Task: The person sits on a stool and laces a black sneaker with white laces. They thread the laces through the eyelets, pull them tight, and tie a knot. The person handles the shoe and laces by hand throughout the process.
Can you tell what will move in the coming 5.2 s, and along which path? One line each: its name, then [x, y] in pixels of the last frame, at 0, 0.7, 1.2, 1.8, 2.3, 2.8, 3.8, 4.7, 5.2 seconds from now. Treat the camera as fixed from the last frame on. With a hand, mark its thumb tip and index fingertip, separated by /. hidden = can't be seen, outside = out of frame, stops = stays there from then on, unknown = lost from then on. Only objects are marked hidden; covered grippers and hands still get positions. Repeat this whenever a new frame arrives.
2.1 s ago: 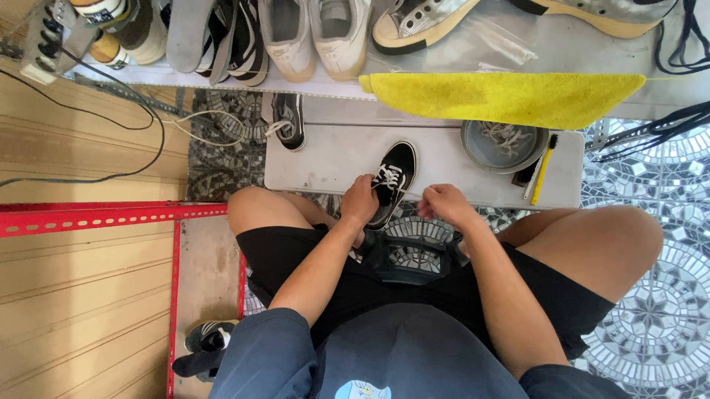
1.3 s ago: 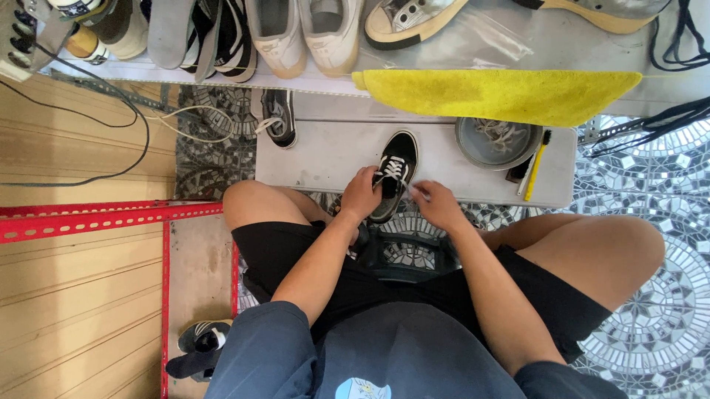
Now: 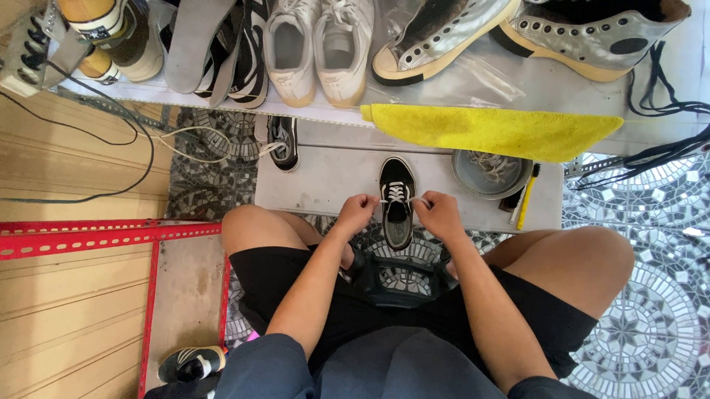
black low-top sneaker: [396, 202] [395, 203] [402, 187] [399, 188] [408, 199] [404, 198] [401, 194] stops
white shoelace: [396, 195] [394, 196] [406, 176] [401, 183] [408, 192] [404, 192] [399, 190] [405, 190] [406, 190]
left hand: [377, 197]/[377, 210] [298, 162]/[303, 176] [291, 150]/[300, 165] [253, 154]/[262, 167] [239, 163]/[251, 178] [239, 163]/[250, 181] [404, 203]/[400, 197] [397, 201]/[400, 195] [396, 203]/[399, 196]
right hand: [417, 201]/[422, 211] [536, 176]/[528, 200] [578, 157]/[563, 176] [640, 155]/[615, 175] [622, 167]/[598, 181] [599, 179]/[576, 206] [462, 195]/[464, 189] [409, 201]/[409, 203] [406, 199]/[405, 200]

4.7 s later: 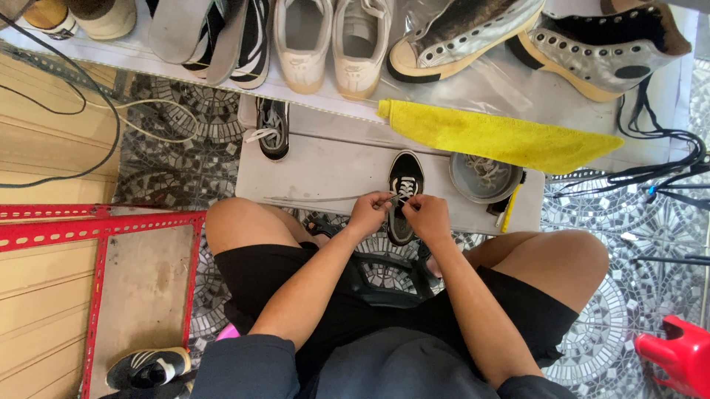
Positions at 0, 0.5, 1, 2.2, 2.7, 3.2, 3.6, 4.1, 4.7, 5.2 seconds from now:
left hand: [391, 202]/[393, 196] [388, 203]/[391, 196] [388, 203]/[392, 197] [393, 197]/[392, 195] [385, 196]/[387, 201] [396, 197]/[393, 201] [382, 193]/[388, 200] [396, 196]/[395, 199] [391, 197]/[384, 209] [392, 199]/[391, 209]
right hand: [408, 204]/[407, 206] [405, 202]/[403, 203] [406, 201]/[404, 204] [402, 204]/[402, 202] [433, 193]/[436, 200] [440, 200]/[445, 197] [435, 196]/[439, 191] [431, 193]/[433, 188] [429, 189]/[424, 184] [402, 199]/[436, 203]

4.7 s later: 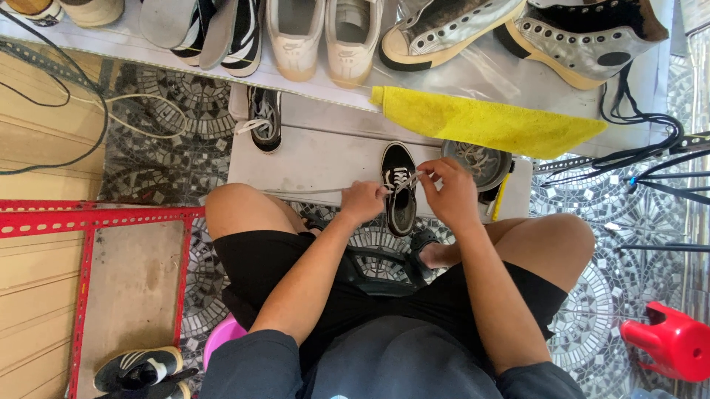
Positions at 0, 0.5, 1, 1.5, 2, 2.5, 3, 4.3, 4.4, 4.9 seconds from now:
white shoelace: [403, 183] [398, 181] [400, 183] [404, 184] [399, 184] [392, 185] [389, 186] [406, 183] stops
left hand: [385, 187]/[379, 200] [387, 190]/[385, 200] [399, 195]/[387, 201] [384, 193]/[380, 199] [396, 193]/[389, 201] [380, 208]/[373, 213] [385, 195]/[379, 201] [379, 216]/[370, 211] [396, 198]/[389, 197] [400, 193]/[396, 198]
right hand: [423, 177]/[419, 171] [397, 188]/[429, 193] [402, 200]/[412, 187] [411, 193]/[414, 186] [406, 193]/[409, 188] [407, 195]/[410, 187] [404, 190]/[408, 187] [424, 185]/[425, 182] stops

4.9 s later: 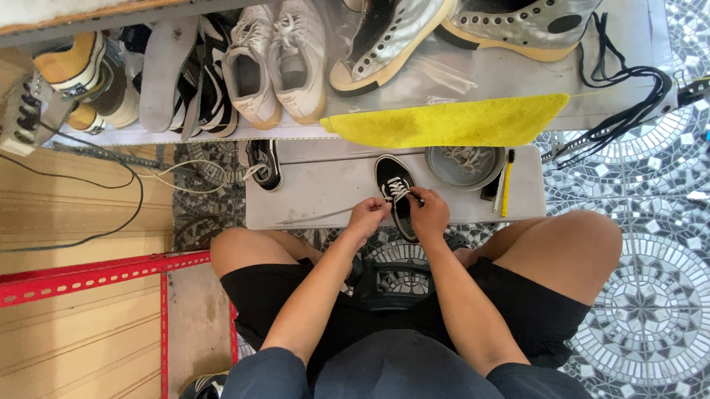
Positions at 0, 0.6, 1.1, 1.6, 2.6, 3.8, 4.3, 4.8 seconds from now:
black low-top sneaker: [398, 195] [392, 200] [391, 198] [391, 198] [392, 201] [382, 193] [384, 211] [379, 214]
white shoelace: [396, 191] [388, 195] [388, 194] [389, 193] [364, 201] hidden hidden hidden
left hand: [391, 204]/[389, 209] [372, 204]/[373, 200] [373, 210]/[369, 215] [389, 205]/[383, 216] [252, 225]/[254, 234] unknown
right hand: [409, 194]/[412, 190] [404, 196]/[404, 192] [407, 196]/[407, 191] [405, 194]/[405, 190] [404, 198]/[405, 195] [424, 194]/[424, 192] [415, 193]/[408, 192] [414, 199]/[406, 201]

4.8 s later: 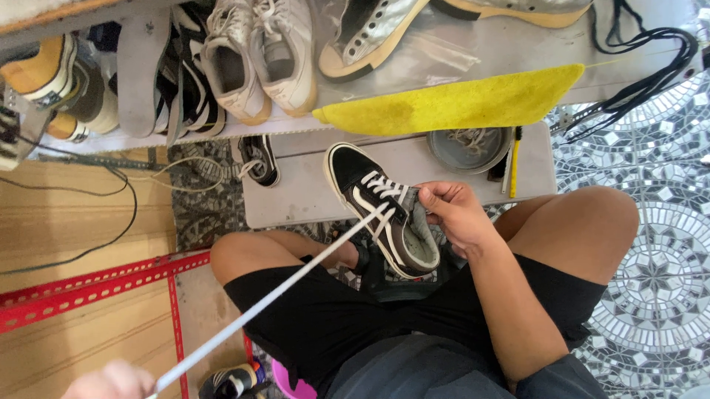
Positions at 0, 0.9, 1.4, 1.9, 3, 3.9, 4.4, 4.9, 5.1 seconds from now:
black low-top sneaker: [383, 208] [387, 202] [381, 200] [371, 203] stops
white shoelace: hidden [356, 214] [353, 213] [351, 210] [366, 199] [361, 198] [361, 198] [365, 198] [361, 202]
right hand: [420, 191]/[411, 192] [411, 191]/[408, 190] [401, 189]/[402, 189] [392, 194]/[389, 193] [386, 204]/[385, 200] [384, 207]/[384, 201] [384, 202]/[382, 202] stops

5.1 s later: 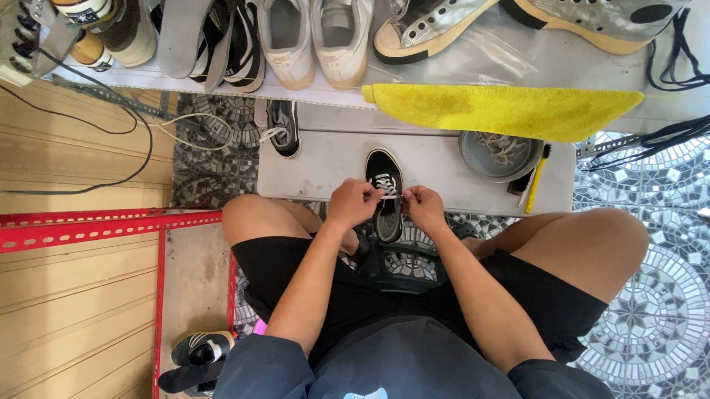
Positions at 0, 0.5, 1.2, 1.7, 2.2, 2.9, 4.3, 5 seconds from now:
black low-top sneaker: [385, 194] [387, 186] stops
left hand: [381, 193]/[377, 200] [353, 180]/[343, 176] [376, 160]/[381, 160] [382, 161]/[387, 159] [385, 180]/[385, 173] [363, 193]/[359, 174] [368, 190]/[364, 173] [371, 190]/[366, 179]
right hand: [404, 193]/[400, 196] [418, 190]/[409, 191] [397, 187]/[396, 189] [397, 198]/[399, 203] [390, 193]/[387, 197] [403, 203]/[401, 210] [401, 216]/[405, 218] [402, 213]/[405, 217]

